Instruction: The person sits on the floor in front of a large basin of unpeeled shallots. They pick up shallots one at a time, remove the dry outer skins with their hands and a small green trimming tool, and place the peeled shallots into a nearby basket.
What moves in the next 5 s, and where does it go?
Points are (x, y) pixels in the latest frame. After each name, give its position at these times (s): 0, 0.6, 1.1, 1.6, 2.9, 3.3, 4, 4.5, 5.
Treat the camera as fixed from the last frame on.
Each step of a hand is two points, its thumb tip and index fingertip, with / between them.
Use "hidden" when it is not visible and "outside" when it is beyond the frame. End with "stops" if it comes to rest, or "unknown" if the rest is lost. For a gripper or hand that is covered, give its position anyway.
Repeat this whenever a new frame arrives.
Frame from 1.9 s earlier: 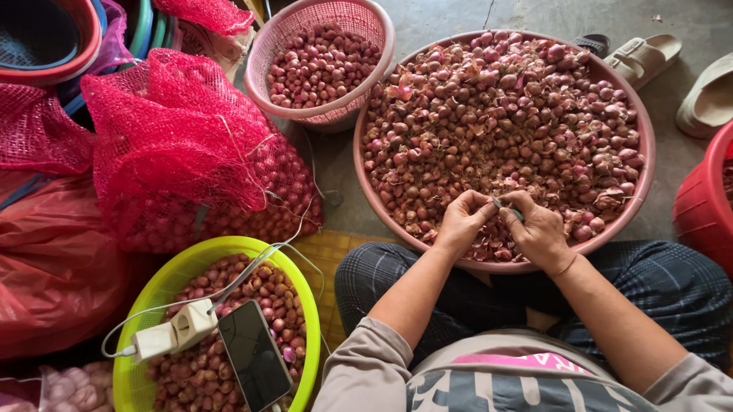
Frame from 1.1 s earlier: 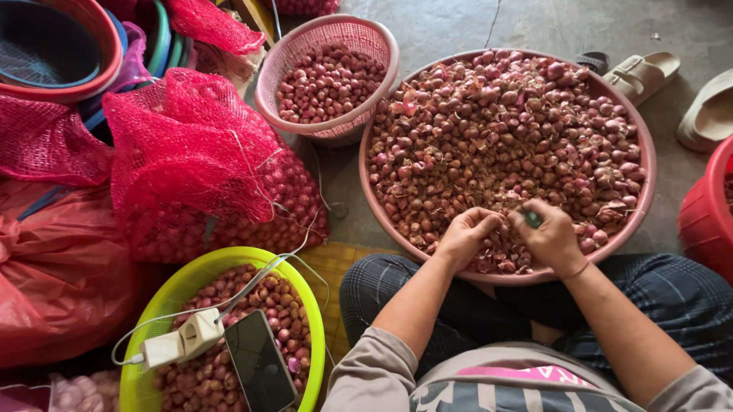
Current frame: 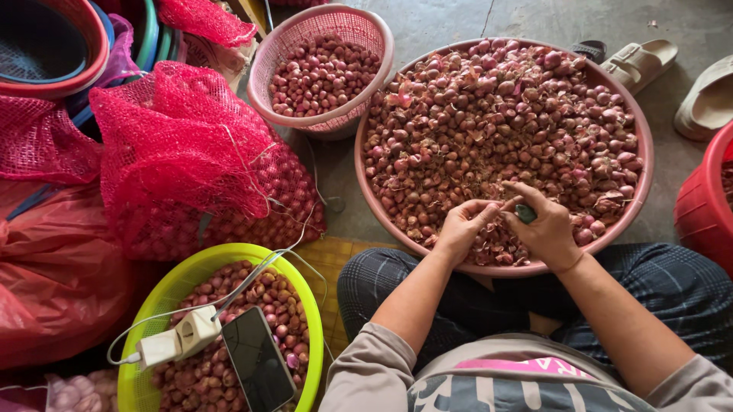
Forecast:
small green-handled trimming knife: (525, 213) (535, 209) (559, 217) (537, 231) (539, 201) (515, 213) (566, 197) (583, 210) (535, 213)
small red shallot: (498, 207) (479, 205) hidden hidden hidden hidden hidden hidden hidden
left hand: (493, 208)/(498, 207) (475, 197)/(480, 199) (462, 187)/(468, 190) (499, 211)/(501, 209) (500, 209)/(500, 204) (492, 204)/(489, 205) (480, 198)/(479, 200) (501, 210)/(503, 213) (500, 206)/(502, 204)
right hand: (505, 213)/(509, 182) (514, 206)/(514, 180) (547, 228)/(543, 210) (539, 244)/(535, 226) (516, 199)/(515, 197) (511, 216)/(508, 197) (546, 199)/(546, 191) (567, 217)/(564, 201) (512, 213)/(516, 208)

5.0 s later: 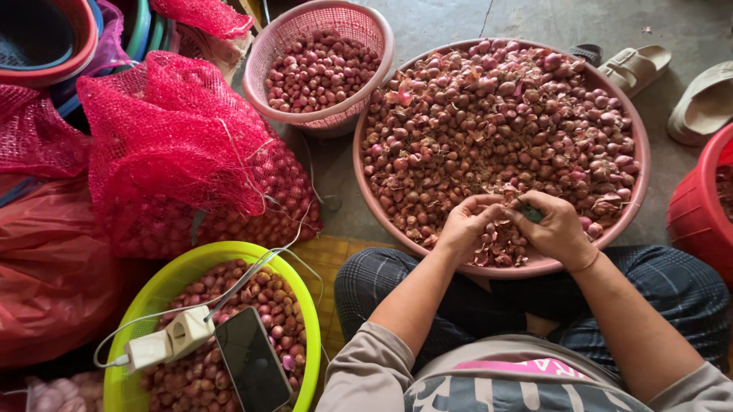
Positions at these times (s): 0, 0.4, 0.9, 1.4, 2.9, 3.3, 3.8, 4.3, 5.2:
small green-handled trimming knife: (531, 214) (523, 211) (513, 207) hidden (529, 212) (536, 206) (558, 196) (546, 225) (523, 223)
left hand: (496, 207)/(498, 205) (492, 203)/(489, 203) (498, 207)/(494, 206) (505, 214)/(502, 206) (497, 210)/(485, 186) (491, 209)/(483, 184) (343, 68)/(335, 69) (490, 194)/(492, 188) (497, 212)/(495, 207)
right hand: (509, 214)/(512, 209) (511, 213)/(504, 192) (511, 212)/(508, 203) (515, 212)/(510, 210) (510, 211)/(507, 199) (516, 203)/(518, 191) (539, 199)/(542, 194) (536, 234)/(539, 215) (512, 222)/(509, 202)

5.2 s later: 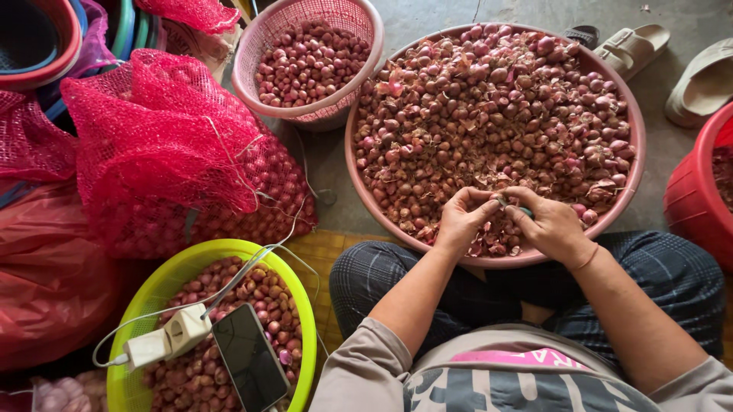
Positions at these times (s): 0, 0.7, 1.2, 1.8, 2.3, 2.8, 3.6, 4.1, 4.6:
small green-handled trimming knife: (520, 212) (515, 204) (520, 220) (518, 217) (524, 215) (519, 214) (536, 211) (545, 208) (528, 211)
right hand: (509, 210)/(506, 190) (509, 210)/(502, 193) (519, 205)/(507, 191) (514, 202)/(504, 192) (520, 199)/(510, 189) (518, 203)/(506, 195) (532, 199)/(530, 185) (523, 217)/(529, 211) (509, 214)/(508, 200)

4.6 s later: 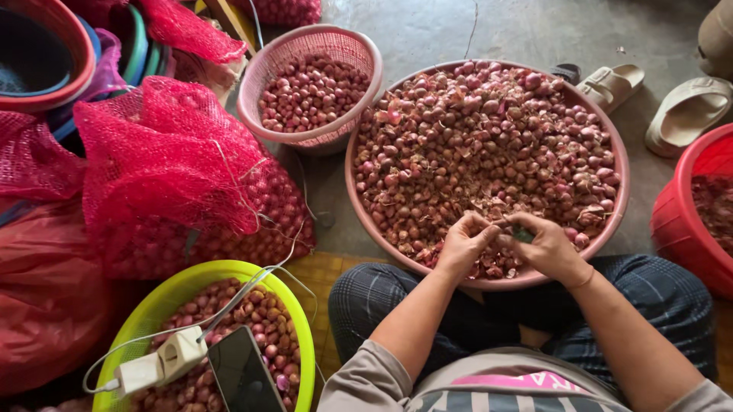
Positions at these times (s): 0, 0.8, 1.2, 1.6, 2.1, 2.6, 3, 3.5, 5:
small green-handled trimming knife: (521, 235) (518, 239) (526, 237) (531, 233) (512, 247) (515, 249) (525, 230) (585, 217) (520, 226)
small red shallot: (500, 230) (497, 229) (503, 233) (504, 231) (492, 228) (491, 224) (493, 231) (472, 231) hidden
left hand: (496, 228)/(492, 225) (497, 235)/(491, 229) (502, 237)/(498, 233) (495, 235)/(498, 231) (492, 233)/(489, 222) (488, 226)/(489, 218) (486, 227)/(490, 224) (475, 217)/(471, 230) (486, 224)/(484, 219)
right hand: (504, 238)/(502, 224) (509, 239)/(505, 223) (506, 240)/(504, 220) (507, 232)/(508, 224) (511, 235)/(500, 228) (511, 232)/(500, 223) (500, 233)/(505, 198) (568, 228)/(571, 208) (500, 229)/(496, 212)

